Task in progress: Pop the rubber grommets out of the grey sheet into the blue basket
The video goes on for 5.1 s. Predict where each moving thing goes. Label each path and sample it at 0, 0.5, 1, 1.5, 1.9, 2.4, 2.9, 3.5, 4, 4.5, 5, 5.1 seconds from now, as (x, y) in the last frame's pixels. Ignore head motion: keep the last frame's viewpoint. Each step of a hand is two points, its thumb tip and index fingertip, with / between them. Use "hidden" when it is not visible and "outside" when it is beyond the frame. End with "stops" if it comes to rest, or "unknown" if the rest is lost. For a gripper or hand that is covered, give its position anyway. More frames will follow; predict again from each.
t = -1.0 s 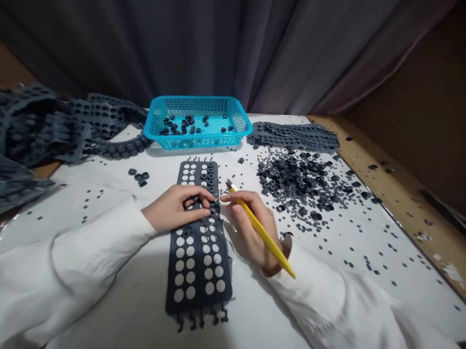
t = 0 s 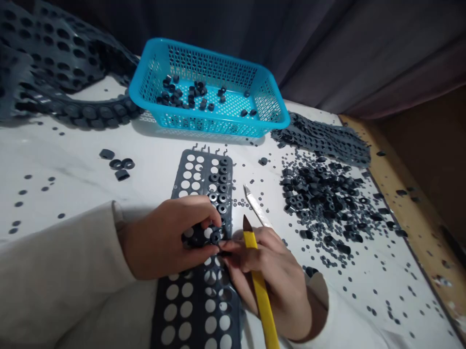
grey perforated rubber sheet: (200, 250) (200, 250) (194, 253) (186, 295) stops
yellow craft knife: (260, 286) (296, 298) outside (317, 294) (291, 269) (286, 266) (286, 268) (286, 268) (285, 271) (288, 270) (284, 273) (283, 273)
left hand: (214, 241)/(216, 229) (195, 54)/(197, 64) (186, 213)/(188, 201) (197, 265)/(203, 255) (208, 257)/(216, 252) (216, 255)/(217, 253) (221, 256)/(215, 250) (219, 255)/(210, 253) (215, 250)/(213, 244) (222, 257)/(219, 250) (226, 261)/(211, 252) (224, 259)/(213, 249)
right hand: (234, 261)/(238, 276) (254, 250)/(262, 253) outside (269, 270)/(251, 266) (249, 258)/(240, 269) (248, 256)/(249, 283) (248, 257)/(246, 279) (249, 258)/(246, 280) (250, 259)/(246, 284) (248, 259)/(245, 279) (247, 259)/(249, 285) (247, 260)/(249, 284)

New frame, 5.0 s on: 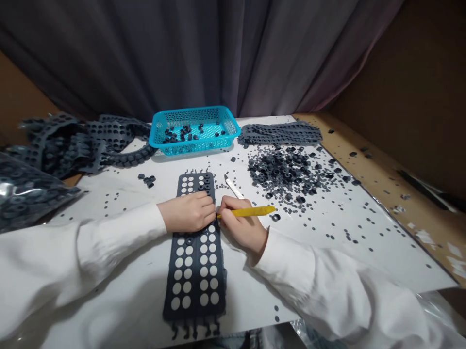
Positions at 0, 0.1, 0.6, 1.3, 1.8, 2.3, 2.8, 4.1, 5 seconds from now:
yellow craft knife: (245, 212) (245, 212) (245, 211) (249, 217) (250, 222) (253, 217) (253, 217) (245, 204) (254, 203)
left hand: (212, 214)/(206, 216) (210, 212)/(207, 215) (205, 210)/(207, 212) (205, 206)/(206, 208) (205, 207)/(209, 208) (204, 206)/(210, 203) (203, 208)/(209, 206) (211, 205)/(206, 209) (198, 201)/(197, 195)
right hand: (224, 211)/(225, 221) (224, 211)/(225, 221) (224, 210)/(224, 221) (225, 214)/(219, 218) (228, 218)/(220, 225) (230, 214)/(223, 220) (229, 214)/(223, 219) (225, 205)/(230, 209) (237, 188)/(233, 186)

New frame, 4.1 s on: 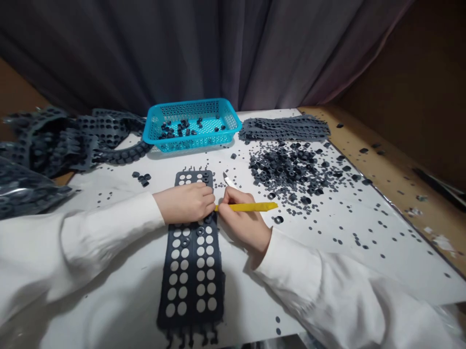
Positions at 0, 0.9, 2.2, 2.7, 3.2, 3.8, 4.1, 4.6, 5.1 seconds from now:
grey perforated rubber sheet: (192, 243) (192, 243) (145, 265) (125, 279) (131, 287) (147, 241) (156, 243) (151, 249) (156, 265)
yellow craft knife: (245, 207) (256, 205) (235, 184) stops
left hand: (209, 206)/(204, 209) (194, 202)/(194, 195) (155, 218)/(154, 187) (149, 224)/(160, 231) (121, 240)/(165, 193) (163, 223)/(156, 196) (153, 216)/(156, 212) (145, 216)/(154, 232) (155, 233)/(158, 241)
right hand: (224, 206)/(229, 211) (237, 187)/(233, 186) (161, 211)/(163, 214) (144, 219)/(157, 229) (137, 211)/(158, 221) (154, 203)/(180, 216) (157, 200)/(181, 214) (141, 235)/(176, 220) (124, 236)/(174, 230)

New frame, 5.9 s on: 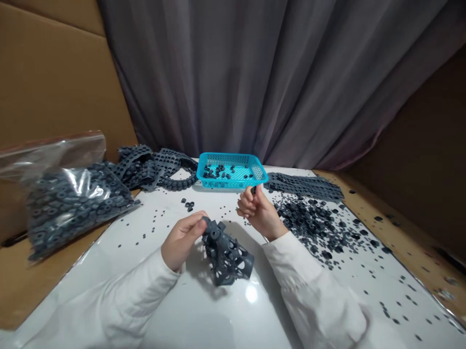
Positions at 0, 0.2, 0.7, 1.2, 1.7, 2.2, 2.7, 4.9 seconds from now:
grey perforated rubber sheet: (225, 252) (214, 245) (207, 218) (211, 224) (212, 227) (211, 227) (210, 227) (209, 240)
small dark rubber grommet: (253, 191) (256, 192) (259, 194) (250, 193) (239, 205) (236, 211) (228, 228) hidden
left hand: (205, 218)/(206, 235) (200, 212)/(205, 218) (204, 211)/(204, 202) (210, 218)/(209, 207) (210, 218)/(210, 208) (210, 219)/(211, 210) (210, 220)/(210, 211) (202, 208)/(203, 219)
right hand: (255, 184)/(250, 202) (266, 184)/(256, 207) (273, 185)/(259, 211) (263, 184)/(248, 210) (242, 203)/(242, 219) (241, 198)/(239, 231) (222, 243)/(232, 242) (233, 169)/(237, 184)

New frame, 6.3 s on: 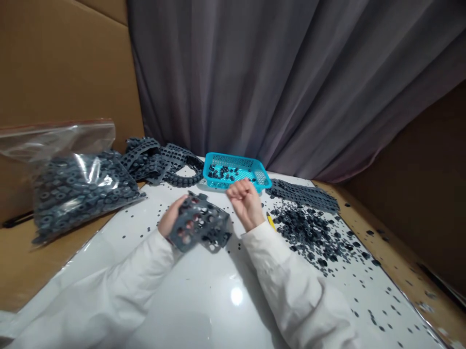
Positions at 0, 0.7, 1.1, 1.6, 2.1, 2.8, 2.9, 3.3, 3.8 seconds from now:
grey perforated rubber sheet: (219, 236) (219, 230) (218, 228) (217, 257) (217, 244) (220, 250) (220, 250) (217, 246) (219, 245)
right hand: (237, 178)/(240, 197) (248, 177)/(241, 197) (234, 181)/(241, 181) (216, 233)/(229, 239) (228, 211)/(237, 226) (212, 234)/(224, 236) (215, 234)/(226, 237) (223, 218)/(233, 231) (239, 201)/(243, 219)

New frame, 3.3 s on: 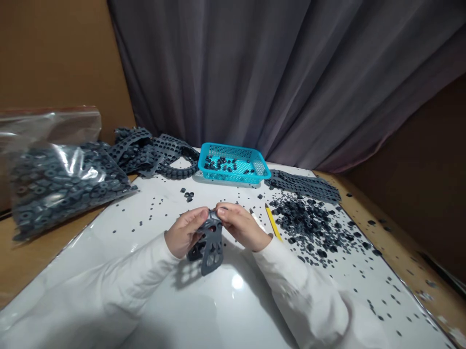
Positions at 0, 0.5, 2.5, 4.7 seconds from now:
grey perforated rubber sheet: (209, 240) (212, 238) (207, 234) (299, 179)
left hand: (212, 211)/(209, 225) (207, 206)/(207, 219) (205, 204)/(202, 217) (289, 161)/(283, 160)
right hand: (215, 211)/(227, 224) (233, 192)/(238, 210) (238, 195)/(235, 212) (328, 182)/(325, 184)

